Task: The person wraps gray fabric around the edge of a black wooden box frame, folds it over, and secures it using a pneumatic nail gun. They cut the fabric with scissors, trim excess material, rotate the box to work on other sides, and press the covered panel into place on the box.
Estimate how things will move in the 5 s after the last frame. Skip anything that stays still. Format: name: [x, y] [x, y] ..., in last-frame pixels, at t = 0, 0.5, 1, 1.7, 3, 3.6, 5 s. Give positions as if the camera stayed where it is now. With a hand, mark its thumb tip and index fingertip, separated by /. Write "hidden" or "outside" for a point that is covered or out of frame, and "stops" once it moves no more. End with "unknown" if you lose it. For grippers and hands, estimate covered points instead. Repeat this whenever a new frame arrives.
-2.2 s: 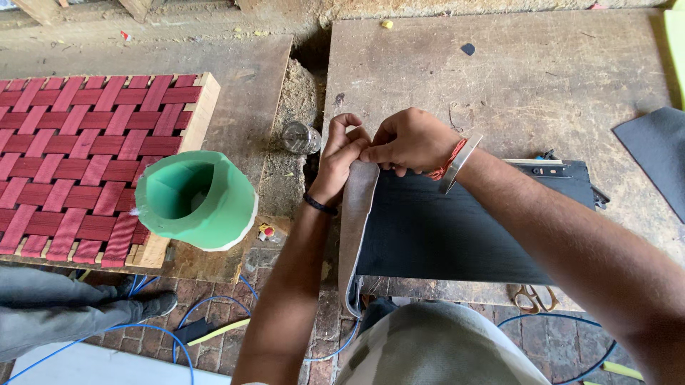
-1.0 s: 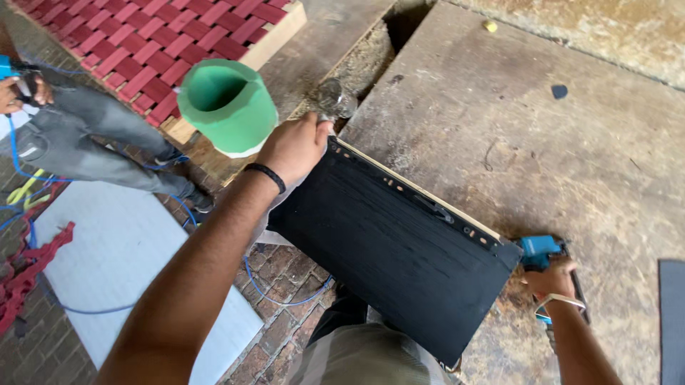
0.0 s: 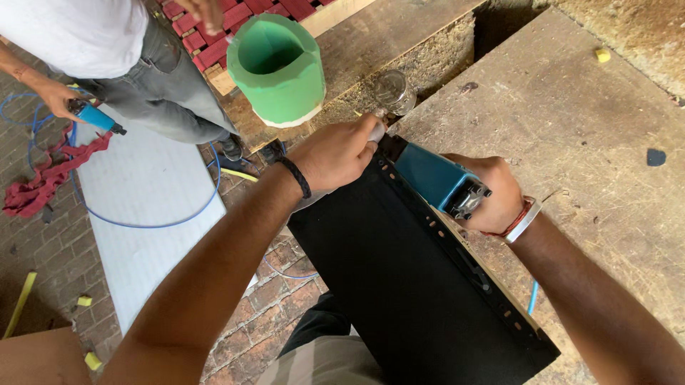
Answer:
black wooden box: [417, 283] [418, 282] [415, 286] [389, 275] [370, 327] [381, 307] [412, 290]
gray fabric cover: [310, 201] [311, 202] [311, 201] [328, 168] [340, 200] [350, 195] [316, 182]
blue pneumatic nail gun: [437, 180] [439, 184] [439, 188] [424, 297] [440, 353] [440, 353] outside
left hand: [374, 148]/[371, 132] [378, 153]/[375, 128] [378, 153]/[376, 117] [321, 153]/[351, 126] [296, 238]/[318, 195] [314, 239]/[318, 193] [279, 239]/[279, 221]
right hand: [440, 200]/[435, 165] [434, 206]/[433, 164] [431, 197]/[431, 160] [406, 340]/[400, 272] [311, 264]/[295, 256] [374, 327]/[387, 308] outside

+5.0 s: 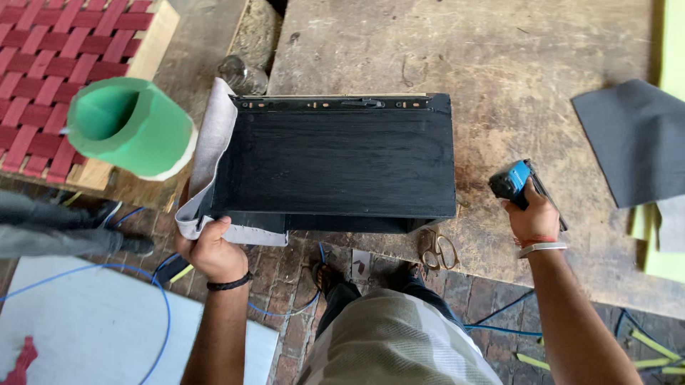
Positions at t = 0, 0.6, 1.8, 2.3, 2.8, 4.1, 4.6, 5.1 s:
black wooden box: [334, 160] [318, 170] [391, 176] [405, 194] stops
gray fabric cover: [210, 155] [195, 171] [282, 188] [291, 278] [287, 293] [317, 266] [328, 265] [334, 266]
blue pneumatic nail gun: [521, 190] [519, 248] stops
large metal scissors: [437, 246] [436, 231] [473, 295] outside outside outside [411, 372] [385, 362]
left hand: [219, 222]/[207, 208] [210, 239]/[194, 223] [304, 259]/[266, 207] [290, 298]/[305, 268] [326, 313]/[346, 312] [362, 310]/[368, 308] [374, 303]/[381, 305] [389, 286]/[389, 293]
right hand: [501, 201]/[527, 174] [421, 253]/[435, 231] [449, 322]/[450, 330] outside outside outside outside outside

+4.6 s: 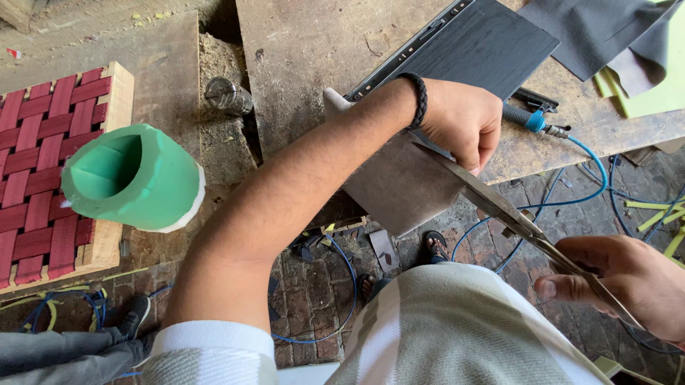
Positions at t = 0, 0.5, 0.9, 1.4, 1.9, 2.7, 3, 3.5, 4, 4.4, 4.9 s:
black wooden box: [466, 66] [466, 66] [466, 66] [466, 66] [466, 66] [466, 66] [466, 66] [466, 66] [415, 102] [408, 81] [400, 77]
gray fabric cover: [398, 187] [401, 191] [365, 155] [363, 150] [366, 145] [366, 147] [366, 145] [389, 179] [341, 164] [341, 132] [319, 133]
large metal scissors: [519, 225] [499, 218] [498, 209] [496, 193] [436, 143] [459, 162] [461, 165] [471, 141] outside [469, 43] [467, 30]
thin gray fabric strip: hidden hidden hidden hidden [419, 111] [400, 96] [400, 88] [383, 41] [169, 141] stops
left hand: [467, 173]/[472, 174] [471, 156]/[472, 163] [509, 129]/[503, 139] [533, 100]/[530, 105] [574, 72]/[566, 73] [557, 42]/[540, 54] [553, 43]/[537, 53] [351, 29]/[348, 19] [308, 173]/[292, 160] [406, 197]/[346, 185] [361, 184]/[342, 180]
right hand: [543, 286]/[568, 284] [513, 264]/[549, 271] [511, 246]/[539, 253] [475, 209]/[486, 218] [455, 186]/[496, 213] [455, 189]/[488, 206] [456, 192]/[488, 207] [483, 175]/[516, 197] [555, 23]/[562, 46] [466, 64]/[479, 72] [434, 72]/[432, 63]

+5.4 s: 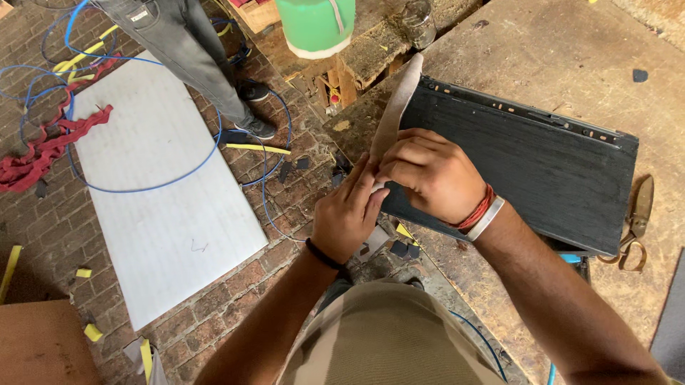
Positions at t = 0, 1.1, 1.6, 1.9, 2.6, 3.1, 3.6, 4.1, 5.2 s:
black wooden box: [508, 169] [509, 172] [500, 180] [503, 173] [512, 169] [517, 169] [518, 169] [517, 169] [496, 177]
gray fabric cover: [394, 115] [387, 130] [389, 137] [388, 130] [384, 124] [384, 124] [385, 123] [386, 127] [392, 136]
blue pneumatic nail gun: [573, 262] [573, 262] [562, 282] [572, 301] [428, 209] [425, 209] [422, 214] [422, 212] [536, 193]
left hand: [381, 188]/[374, 161] [374, 180]/[367, 141] [367, 190]/[364, 144] [370, 184]/[362, 139] [370, 181]/[360, 132] [373, 188]/[359, 136] [359, 182]/[356, 140] [346, 170]/[357, 137] [391, 83]/[403, 68]
right hand: [401, 181]/[383, 174] [581, 251]/[573, 252] [530, 286]/[563, 275] [556, 304]/[568, 303] [419, 226]/[413, 206] [412, 225]/[406, 209] [411, 232]/[406, 214] [411, 231]/[409, 212] [532, 221]/[543, 190]

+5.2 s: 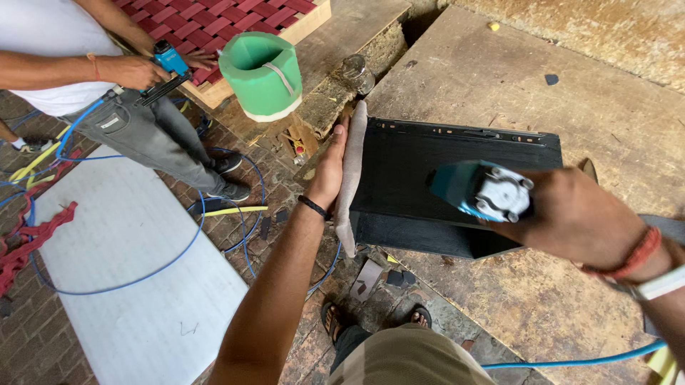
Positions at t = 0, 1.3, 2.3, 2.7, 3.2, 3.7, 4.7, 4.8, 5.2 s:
black wooden box: [444, 187] [456, 182] [451, 183] [451, 183] [452, 183] [452, 184] [457, 185] stops
gray fabric cover: [350, 171] [341, 189] [334, 188] [334, 191] [333, 191] [332, 193] [333, 199] [333, 205] [334, 207]
blue pneumatic nail gun: [482, 192] [406, 57] [413, 78] [410, 82] [410, 87] [414, 99] [411, 111] [412, 112] [405, 122]
left hand: [339, 127]/[348, 113] [355, 151]/[342, 107] [350, 149]/[338, 106] [350, 148]/[337, 107] [350, 147]/[338, 105] [352, 148]/[340, 105] [343, 169]/[327, 130] [346, 167]/[329, 127] [344, 175]/[334, 143]
right hand: [486, 217]/[488, 189] [416, 61]/[381, 87] [418, 77]/[380, 93] [415, 81]/[376, 97] [413, 86]/[380, 96] [415, 102]/[381, 116] [413, 110]/[383, 119] [414, 111]/[379, 123] [410, 119]/[375, 132]

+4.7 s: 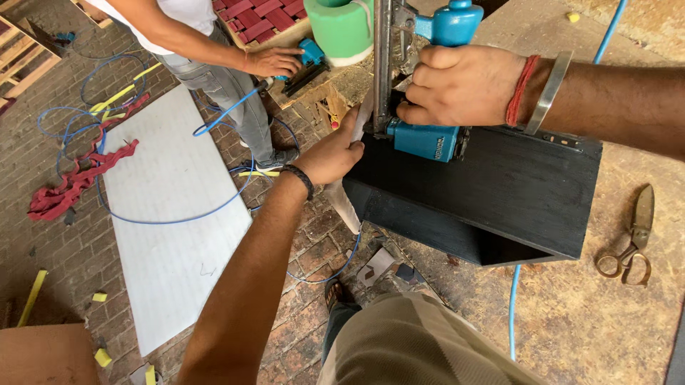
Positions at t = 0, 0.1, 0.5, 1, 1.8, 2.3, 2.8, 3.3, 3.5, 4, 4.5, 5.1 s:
black wooden box: [476, 187] [477, 188] [472, 189] [474, 193] [475, 197] [472, 202] [463, 184] [460, 187] [460, 186] [472, 184] [473, 184] [472, 190]
gray fabric cover: [345, 176] [343, 182] [341, 184] [344, 192] [344, 175] [347, 171] [361, 136] [355, 145] [357, 143] [363, 142] [366, 143] [368, 148]
blue pneumatic nail gun: [422, 91] [422, 91] [410, 101] [405, 115] [388, 130] [395, 134] [610, 190] [615, 365] [563, 336] [516, 313] stops
left hand: [359, 149]/[352, 106] [363, 147]/[354, 103] [355, 153]/[354, 120] [353, 167]/[356, 133] [354, 195]/[347, 132] [357, 193]/[346, 131] [354, 199]/[345, 150] [347, 205]/[338, 157] [348, 205]/[339, 158] [353, 202]/[348, 159] [356, 202]/[357, 161] [358, 208]/[361, 167]
right hand: [436, 95]/[402, 99] [436, 96]/[396, 104] [429, 103]/[390, 112] [424, 118]/[385, 125] [412, 131]/[370, 141] [419, 132]/[379, 139] [620, 195]/[603, 171] [567, 358]/[593, 322] [528, 344]/[549, 309] [598, 299]/[616, 291] [427, 196]/[426, 181] [388, 172]/[393, 158]

